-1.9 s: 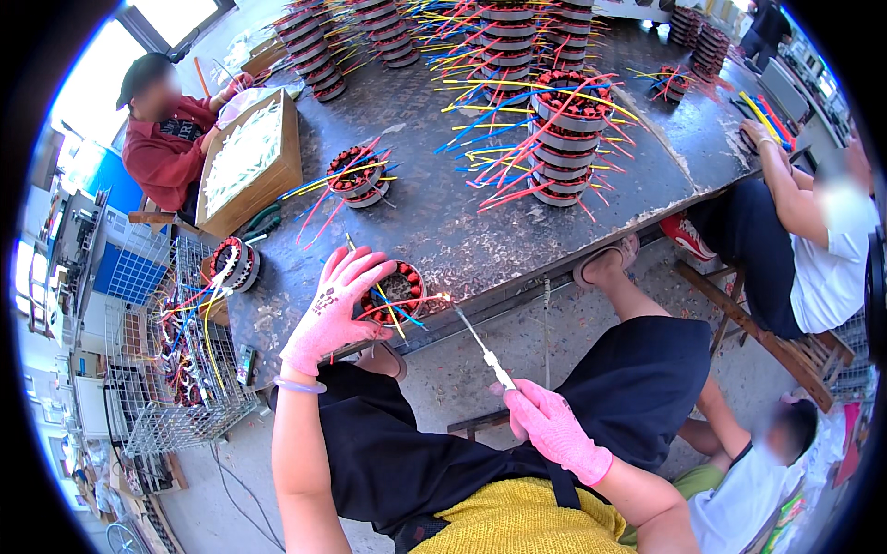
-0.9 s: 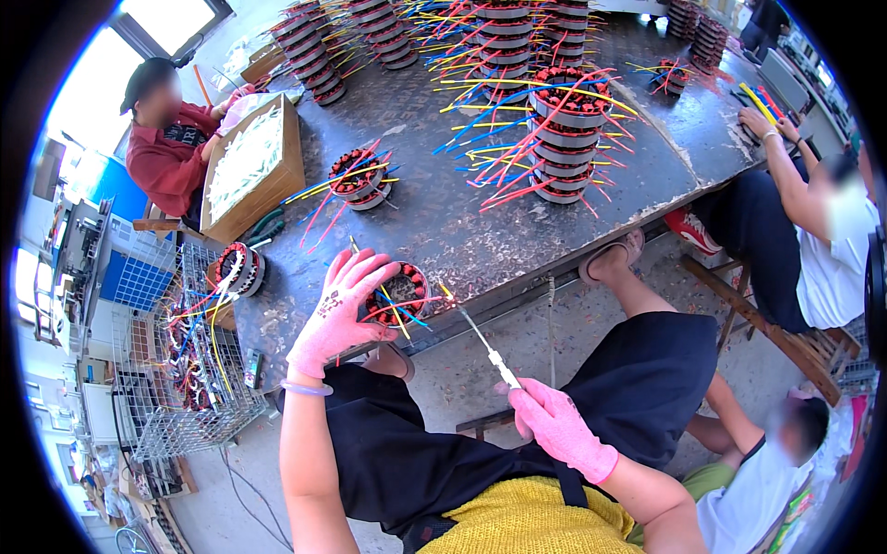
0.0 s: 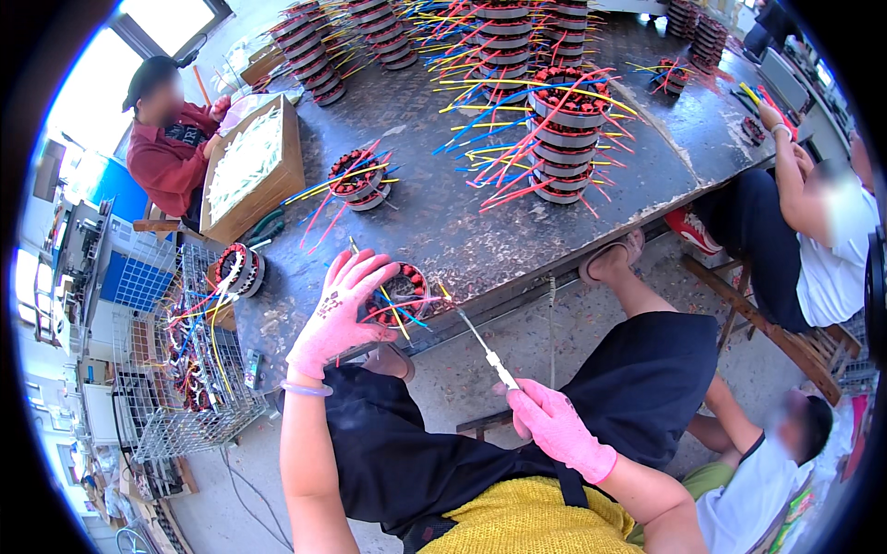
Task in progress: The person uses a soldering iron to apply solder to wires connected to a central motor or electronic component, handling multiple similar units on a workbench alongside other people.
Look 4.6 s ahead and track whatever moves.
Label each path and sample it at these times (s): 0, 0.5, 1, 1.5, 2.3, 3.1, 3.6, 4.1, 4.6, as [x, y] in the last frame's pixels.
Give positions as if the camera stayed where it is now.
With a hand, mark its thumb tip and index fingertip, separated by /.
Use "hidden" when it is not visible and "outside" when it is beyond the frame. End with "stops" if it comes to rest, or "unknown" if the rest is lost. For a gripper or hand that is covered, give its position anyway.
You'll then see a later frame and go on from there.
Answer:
white-handled soldering torch: [495, 361] [495, 359] [510, 361] [544, 364] [546, 360] [584, 337] [592, 336] [586, 338] [595, 341]
motor stator with colored wires: [395, 295] [396, 296] [398, 297] [417, 294] [401, 295] [346, 162] stops
right hand: [511, 394]/[495, 392] [513, 395]/[496, 391] [527, 396]/[509, 392] [559, 403]/[540, 395] [564, 400]/[542, 394] [597, 372]/[584, 391] [601, 374]/[581, 380] [599, 376]/[575, 373] [605, 381]/[580, 376]

